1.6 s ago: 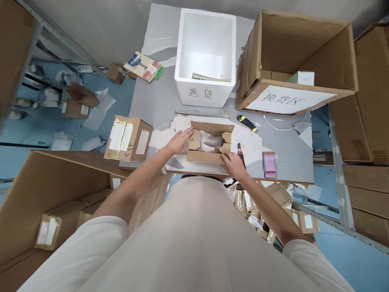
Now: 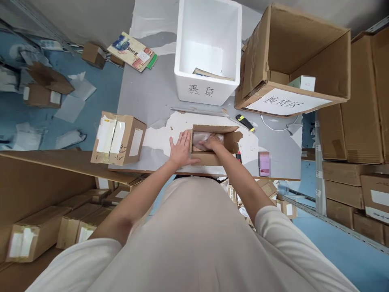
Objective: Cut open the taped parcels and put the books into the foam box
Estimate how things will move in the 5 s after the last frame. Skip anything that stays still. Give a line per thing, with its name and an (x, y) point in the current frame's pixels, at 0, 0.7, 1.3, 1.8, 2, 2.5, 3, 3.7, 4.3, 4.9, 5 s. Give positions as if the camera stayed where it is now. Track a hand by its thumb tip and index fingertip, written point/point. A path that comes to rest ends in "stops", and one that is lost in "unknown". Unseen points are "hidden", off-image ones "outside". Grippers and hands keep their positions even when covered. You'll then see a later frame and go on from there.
taped cardboard parcel: (213, 145) (213, 145) (186, 146) stops
small orange book: hidden hidden hidden (198, 150) (210, 146) (187, 150) (203, 153) (201, 151) (204, 151) stops
white foam wrapping sheet: (201, 142) (203, 142) (204, 130) (164, 127) (162, 138) (155, 147) stops
left hand: (199, 158)/(190, 133) (200, 157)/(190, 133) (203, 146)/(201, 126) (161, 142)/(168, 135) (158, 145)/(151, 133) (193, 172)/(189, 145) (189, 168)/(192, 157) (178, 167)/(190, 160) (185, 167)/(192, 159) (180, 159)/(193, 156) (182, 160)/(189, 155)
right hand: (201, 144)/(211, 137) (213, 144)/(211, 139) (237, 148)/(242, 128) (208, 158)/(209, 150) (218, 154)/(219, 148) (194, 168)/(192, 156) (222, 139)/(218, 135) (216, 145)/(218, 140) (221, 140)/(219, 140) (214, 140)/(213, 133) (217, 137)/(214, 131)

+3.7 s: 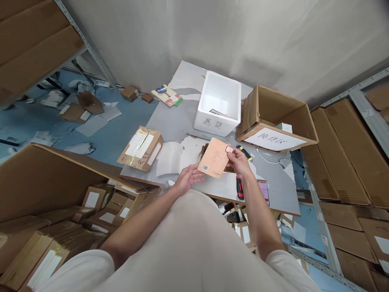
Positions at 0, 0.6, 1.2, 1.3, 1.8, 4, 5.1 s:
taped cardboard parcel: (204, 152) (204, 152) (204, 152) (204, 152) (204, 152) (292, 286) (272, 278)
white foam wrapping sheet: (171, 159) (171, 159) (171, 159) (171, 159) (171, 159) (291, 231) hidden
left hand: (198, 166)/(205, 166) (202, 169)/(205, 168) (199, 162)/(206, 164) (200, 163)/(203, 163) (201, 159)/(204, 161) (265, 259)/(272, 240) (268, 251)/(269, 244)
right hand: (228, 153)/(227, 153) (231, 151)/(228, 153) (227, 149)/(224, 147) (228, 148)/(225, 146) (234, 143)/(229, 143) outside outside

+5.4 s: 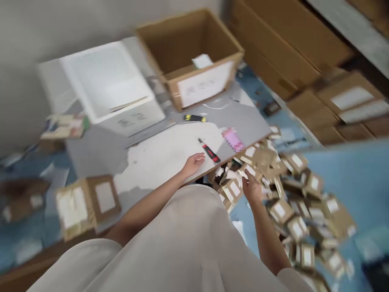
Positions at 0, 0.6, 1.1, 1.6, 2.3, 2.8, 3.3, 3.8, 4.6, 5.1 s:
taped cardboard parcel with handwriting: (87, 206) (87, 202) (104, 189) (168, 161) (171, 161) (170, 161) (171, 160) (170, 162) (171, 160) (170, 158)
left hand: (208, 160)/(207, 153) (64, 244)/(81, 234) (70, 229)/(78, 218) (151, 177)/(143, 168) (159, 182)/(148, 173) (146, 170)/(151, 173) (157, 187)/(154, 177) (145, 181)/(150, 180) (147, 182)/(148, 176) (149, 180)/(151, 175)
right hand: (245, 178)/(244, 169) (76, 185)/(85, 171) (107, 180)/(112, 172) (182, 169)/(187, 162) (187, 168)/(188, 158) (180, 154)/(182, 153) (191, 166)/(188, 158) (184, 159)/(184, 159) (189, 158)/(188, 154) (185, 160)/(185, 159)

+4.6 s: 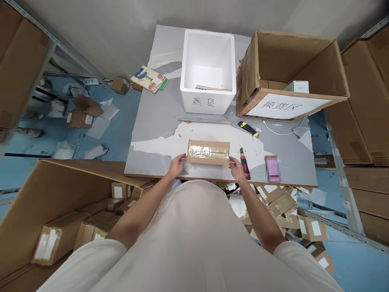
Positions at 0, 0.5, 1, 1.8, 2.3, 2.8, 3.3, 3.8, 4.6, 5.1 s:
red and black utility knife: (244, 164) (244, 164) (244, 164) (244, 164) (244, 164) (244, 164) (244, 164) (244, 164) (247, 159) (219, 147)
pink smartphone: (272, 169) (272, 169) (272, 169) (272, 169) (272, 169) (272, 169) (273, 166) (269, 162) (266, 158) (266, 158)
left hand: (185, 160)/(186, 154) (189, 159)/(190, 156) (187, 153)/(189, 158) (189, 162)/(190, 160) (190, 152)/(189, 159) (189, 151)/(188, 152) (188, 151)/(187, 153) (188, 152)/(187, 153) (202, 169)/(203, 159) (201, 170)/(203, 159)
right hand: (230, 161)/(228, 157) (226, 161)/(223, 160) (227, 157)/(223, 160) (224, 163)/(223, 163) (226, 153)/(224, 159) (249, 162)/(250, 159) (264, 172)/(271, 170) (263, 169)/(280, 163) (245, 163)/(250, 155) (228, 158)/(223, 144)

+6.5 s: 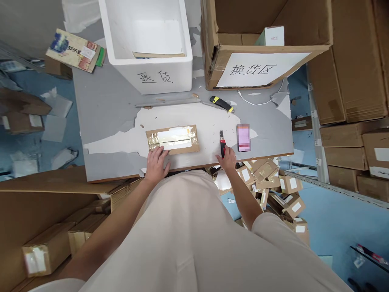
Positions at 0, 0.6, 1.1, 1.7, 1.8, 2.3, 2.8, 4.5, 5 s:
red and black utility knife: (222, 144) (211, 126) (172, 142) (178, 143) (176, 141) (216, 139) (211, 144) (195, 134) (197, 162)
left hand: (170, 163)/(168, 151) (168, 165)/(169, 152) (166, 165)/(170, 153) (168, 166)/(171, 153) (168, 166)/(170, 153) (167, 164)/(171, 153) (177, 157)/(170, 130) (166, 159)/(163, 145) (171, 123)/(170, 114)
right hand: (218, 155)/(225, 146) (209, 139)/(210, 119) (180, 144)/(160, 145) (182, 145)/(165, 144) (185, 145)/(169, 143) (231, 145)/(209, 141) (210, 154)/(212, 142) (192, 139)/(193, 134) (196, 162)/(195, 159)

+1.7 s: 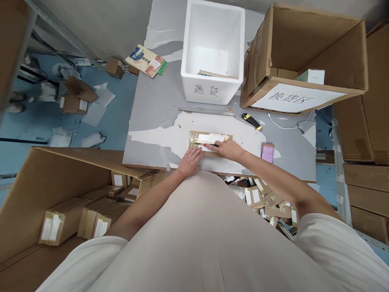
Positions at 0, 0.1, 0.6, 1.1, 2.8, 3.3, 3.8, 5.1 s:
red and black utility knife: (211, 146) (210, 145) (247, 150) (241, 154) (228, 142) (224, 168) (238, 138) (240, 153)
left hand: (199, 165)/(203, 154) (199, 164)/(203, 154) (198, 163)/(204, 154) (209, 158)/(209, 134) (201, 157)/(200, 145) (210, 128)/(210, 121) (195, 149)/(187, 147) (210, 157)/(207, 135)
right hand: (219, 148)/(204, 144) (222, 148)/(207, 144) (263, 157)/(242, 149) (241, 162)/(242, 152) (227, 144)/(227, 141) (226, 166)/(223, 164) (236, 141)/(236, 140) (243, 163)/(239, 150)

